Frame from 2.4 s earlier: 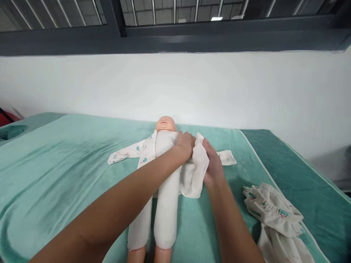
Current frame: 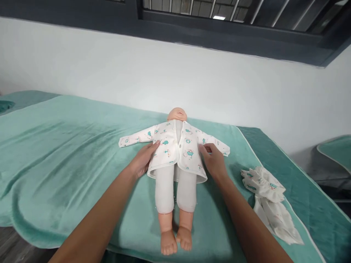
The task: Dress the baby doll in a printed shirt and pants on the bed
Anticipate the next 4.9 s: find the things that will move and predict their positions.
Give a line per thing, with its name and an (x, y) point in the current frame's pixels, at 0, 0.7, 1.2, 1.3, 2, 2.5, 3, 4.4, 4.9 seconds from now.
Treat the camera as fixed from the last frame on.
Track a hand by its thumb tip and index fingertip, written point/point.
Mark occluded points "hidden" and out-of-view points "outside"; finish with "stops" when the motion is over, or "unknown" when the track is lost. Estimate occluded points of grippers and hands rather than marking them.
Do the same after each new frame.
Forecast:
baby doll: (177, 169) (181, 156) (182, 152) stops
white printed baby shirt: (177, 148) (183, 139) (185, 134) stops
white printed baby pants: (270, 199) (270, 199) (265, 205) (277, 221) hidden hidden (183, 243) (178, 219) (183, 223)
left hand: (160, 141)/(164, 144) (167, 140)/(168, 136) (157, 173)/(158, 165) (174, 182)/(178, 167) unknown
right hand: (199, 146)/(200, 150) (207, 151)/(204, 147) (255, 191)/(262, 197) (246, 187)/(248, 193) unknown

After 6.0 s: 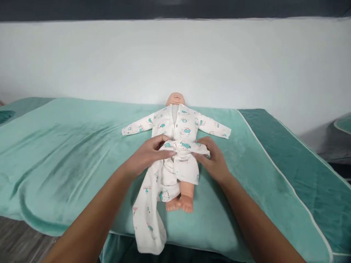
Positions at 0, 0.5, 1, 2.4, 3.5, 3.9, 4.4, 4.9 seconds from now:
white printed baby pants: (167, 175) (165, 170) (167, 172) (169, 170) (170, 170) (165, 180) (174, 198) (170, 199)
left hand: (174, 153)/(175, 145) (167, 135)/(170, 148) (167, 137)/(168, 141) (170, 132)/(166, 140) (170, 149)/(172, 148) (165, 159)/(170, 158) (166, 192)/(170, 183) (157, 205)/(160, 202)
right hand: (194, 150)/(196, 146) (179, 132)/(177, 141) (184, 128)/(176, 140) (174, 144)/(167, 137) (167, 148)/(161, 145) (164, 158)/(159, 157) (171, 165)/(173, 170) (175, 170)/(177, 174)

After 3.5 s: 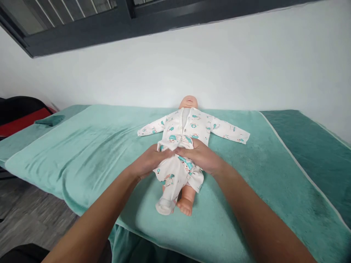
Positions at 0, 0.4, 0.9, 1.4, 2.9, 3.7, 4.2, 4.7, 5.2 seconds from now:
white printed baby pants: (177, 172) (172, 180) (179, 200) (177, 201) (176, 194) (174, 175) (172, 171) (172, 173) (178, 175)
left hand: (177, 150)/(180, 150) (171, 160)/(178, 160) (169, 191)/(175, 184) (163, 204)/(167, 203) (161, 183)/(155, 178) (159, 167)/(160, 178) (158, 154)/(155, 161) (158, 147)/(158, 157) (179, 150)/(179, 136)
right hand: (174, 149)/(169, 146) (171, 159)/(167, 158) (179, 167)/(180, 172) (182, 173)/(184, 176) (179, 178)/(178, 174) (182, 156)/(182, 158) (182, 158)/(176, 157) (175, 161)/(171, 159) (190, 146)/(194, 141)

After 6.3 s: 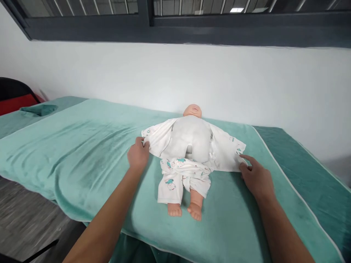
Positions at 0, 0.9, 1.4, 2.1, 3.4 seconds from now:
baby doll: (190, 145) (190, 145) (190, 145) (190, 145) (191, 136)
white printed baby shirt: (219, 148) (217, 136) stops
white printed baby pants: (184, 178) (183, 180) (188, 168) (185, 165) (189, 167)
left hand: (146, 142)/(144, 140) (170, 171)/(168, 173) (173, 139)/(168, 142) (176, 131)/(171, 139) (179, 153)/(182, 145)
right hand: (243, 163)/(240, 156) (203, 165)/(207, 167) (209, 144)/(212, 146) (208, 153)/(213, 162) (205, 153)/(205, 150)

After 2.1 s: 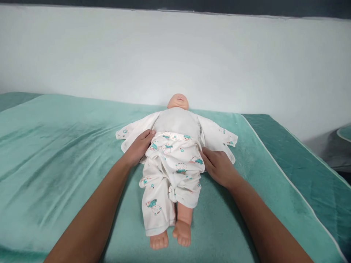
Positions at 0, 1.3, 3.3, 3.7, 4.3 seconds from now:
left hand: (157, 130)/(153, 140) (163, 157)/(168, 147) (165, 136)/(168, 136) unknown
right hand: (198, 153)/(206, 162) (195, 155)/(196, 149) (188, 141)/(184, 137) (191, 140)/(190, 139) (197, 135)/(198, 133)

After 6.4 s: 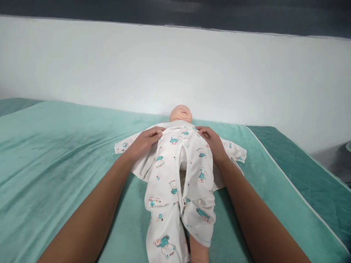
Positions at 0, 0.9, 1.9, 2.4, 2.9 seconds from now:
left hand: (165, 134)/(167, 138) (166, 122)/(165, 126) (169, 129)/(164, 134) (167, 123)/(165, 127) (166, 138)/(171, 124)
right hand: (198, 132)/(199, 135) (198, 128)/(204, 133) (198, 129)/(197, 135) (198, 127)/(197, 131) (197, 139)/(190, 131)

